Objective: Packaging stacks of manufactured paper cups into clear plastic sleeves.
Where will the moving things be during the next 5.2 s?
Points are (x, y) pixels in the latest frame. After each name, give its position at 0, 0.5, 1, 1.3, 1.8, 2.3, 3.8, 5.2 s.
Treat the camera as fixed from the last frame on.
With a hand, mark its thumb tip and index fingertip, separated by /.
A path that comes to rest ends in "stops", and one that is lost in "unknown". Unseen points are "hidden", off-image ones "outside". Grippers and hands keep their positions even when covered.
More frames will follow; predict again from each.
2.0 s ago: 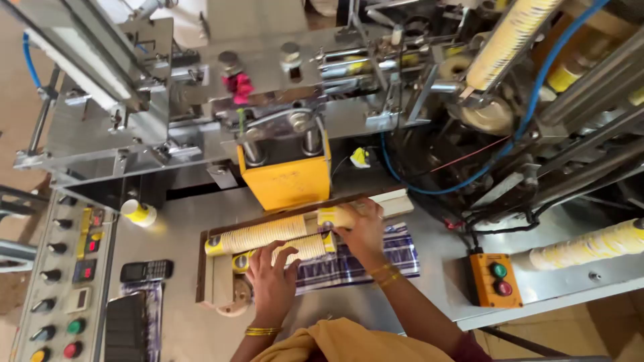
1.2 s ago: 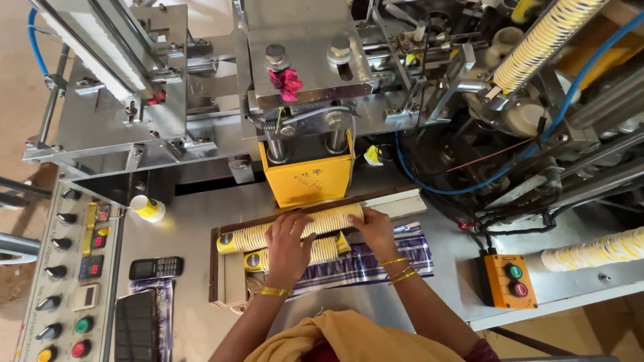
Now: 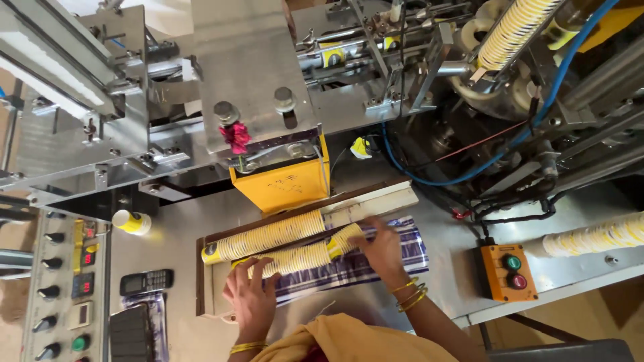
long stack of yellow paper cups: (287, 261) (292, 257) (292, 257) (292, 257) (302, 251) (293, 252) stops
clear plastic sleeve with blue print: (347, 269) (347, 269) (347, 269) (347, 269) (347, 269) (344, 275) (360, 301) outside
left hand: (277, 275)/(271, 261) (325, 230)/(318, 207) (302, 233)/(291, 213) (320, 238)/(326, 216) (265, 272)/(264, 260) (297, 294)/(298, 283) (297, 288)/(296, 287) outside
right hand: (349, 241)/(358, 227) (330, 219)/(335, 215) (332, 222)/(335, 219) (343, 216)/(339, 213) (358, 238)/(358, 234) (363, 276)/(362, 262) (368, 288)/(366, 269) (310, 321)/(302, 308)

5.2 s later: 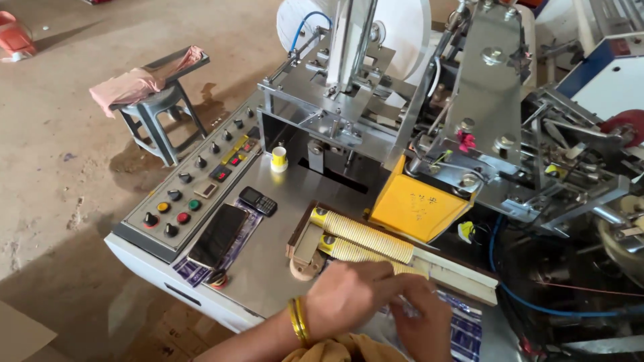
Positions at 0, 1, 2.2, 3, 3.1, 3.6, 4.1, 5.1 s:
long stack of yellow paper cups: (362, 234) (362, 234) (362, 234) (362, 234) (362, 234) (356, 238) (340, 252) (399, 351)
clear plastic sleeve with blue print: (404, 305) (376, 289) (374, 316) (417, 348) (411, 332) hidden hidden (437, 277)
left hand: (382, 296)/(389, 287) (289, 243)/(287, 254) (377, 296)/(381, 288) (339, 257)/(344, 254) (331, 231)/(329, 230) (312, 233)/(320, 214) (341, 212)/(349, 205) (434, 306)/(452, 291)
right hand: (393, 299)/(397, 283) (477, 323)/(479, 320) (392, 298)/(397, 292) (488, 318)/(490, 316) (455, 293)/(447, 292) (400, 260)/(395, 264) (421, 317)/(420, 326) (477, 306)/(479, 303)

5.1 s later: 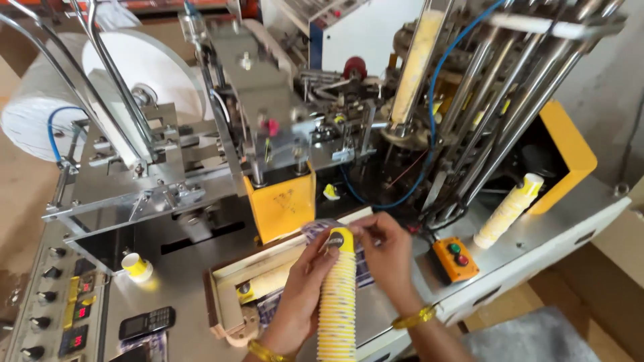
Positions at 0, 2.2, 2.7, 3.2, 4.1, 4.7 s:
long stack of yellow paper cups: (338, 302) hidden (614, 356) hidden hidden hidden
clear plastic sleeve with blue print: (324, 233) hidden outside (549, 356) (439, 332) outside
left hand: (334, 252)/(338, 232) outside (630, 300)/(617, 296) outside/(580, 351) (430, 334)/(427, 319) (381, 344)/(379, 341)

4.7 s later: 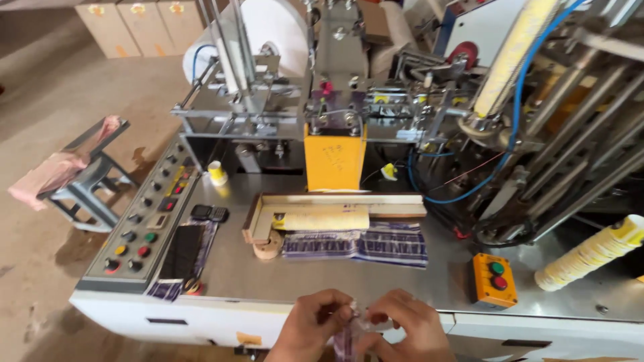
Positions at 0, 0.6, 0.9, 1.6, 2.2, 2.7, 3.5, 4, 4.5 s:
long stack of yellow paper cups: (321, 220) (321, 220) (321, 220) (321, 220) (323, 217) (306, 197) (310, 194) (309, 197) (305, 195)
single yellow paper cup: hidden hidden hidden hidden hidden hidden (384, 210) (360, 202) (358, 202)
clear plastic sleeve with blue print: (350, 332) (299, 306) (285, 326) hidden hidden hidden hidden hidden hidden
left hand: (350, 310)/(353, 308) (280, 269)/(279, 267) (299, 346)/(292, 304) (116, 341)/(103, 335) (290, 225)/(298, 207) (274, 221)/(264, 195) (350, 212)/(350, 193) stops
right hand: (365, 335)/(372, 317) (335, 311)/(353, 318) (304, 324)/(311, 335) (387, 266)/(385, 257) (374, 229)/(379, 231) (357, 217)/(362, 216) (391, 225)/(394, 225) (364, 218)/(367, 216) (362, 217)/(363, 218)

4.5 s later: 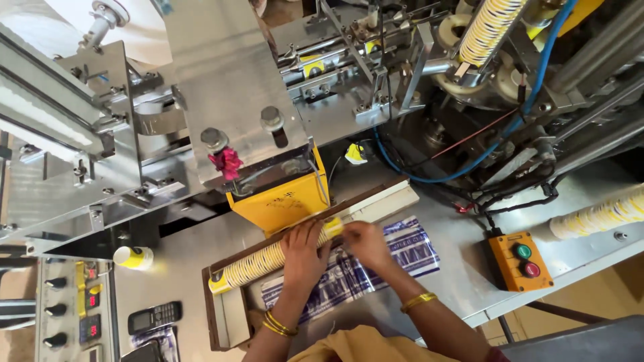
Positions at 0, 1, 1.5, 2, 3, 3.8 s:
single yellow paper cup: (333, 227) (256, 311) stops
clear plastic sleeve with blue print: (350, 274) (336, 283) (336, 275) (319, 301) (288, 317) (355, 292)
left hand: (328, 243)/(320, 220) (310, 292)/(314, 295) (314, 271)/(311, 274) (308, 289)/(308, 283) (184, 303)/(182, 296) (160, 295)/(157, 292)
right hand: (342, 233)/(343, 230) (324, 299)/(316, 270) (331, 283)/(324, 269) (329, 279)/(325, 259) (379, 255)/(381, 244) (435, 240)/(431, 233)

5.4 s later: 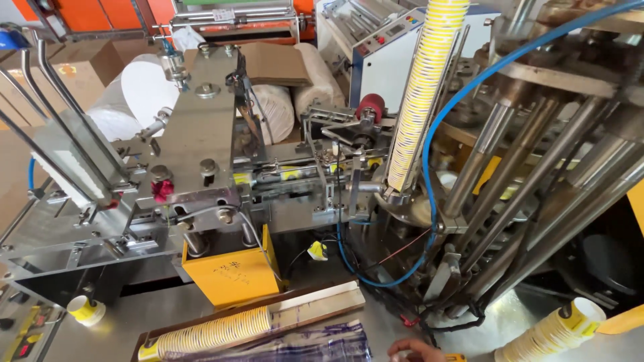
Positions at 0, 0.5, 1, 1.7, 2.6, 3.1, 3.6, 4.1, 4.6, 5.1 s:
long stack of yellow paper cups: (206, 334) (206, 334) (206, 334) (206, 334) (220, 329) (228, 323) outside outside outside outside
clear plastic sleeve with blue print: (292, 347) (277, 348) outside outside (320, 354) (306, 348) outside outside outside outside
right hand: (394, 354)/(393, 352) outside outside outside (308, 294)/(311, 298) (287, 311)/(287, 318) unknown

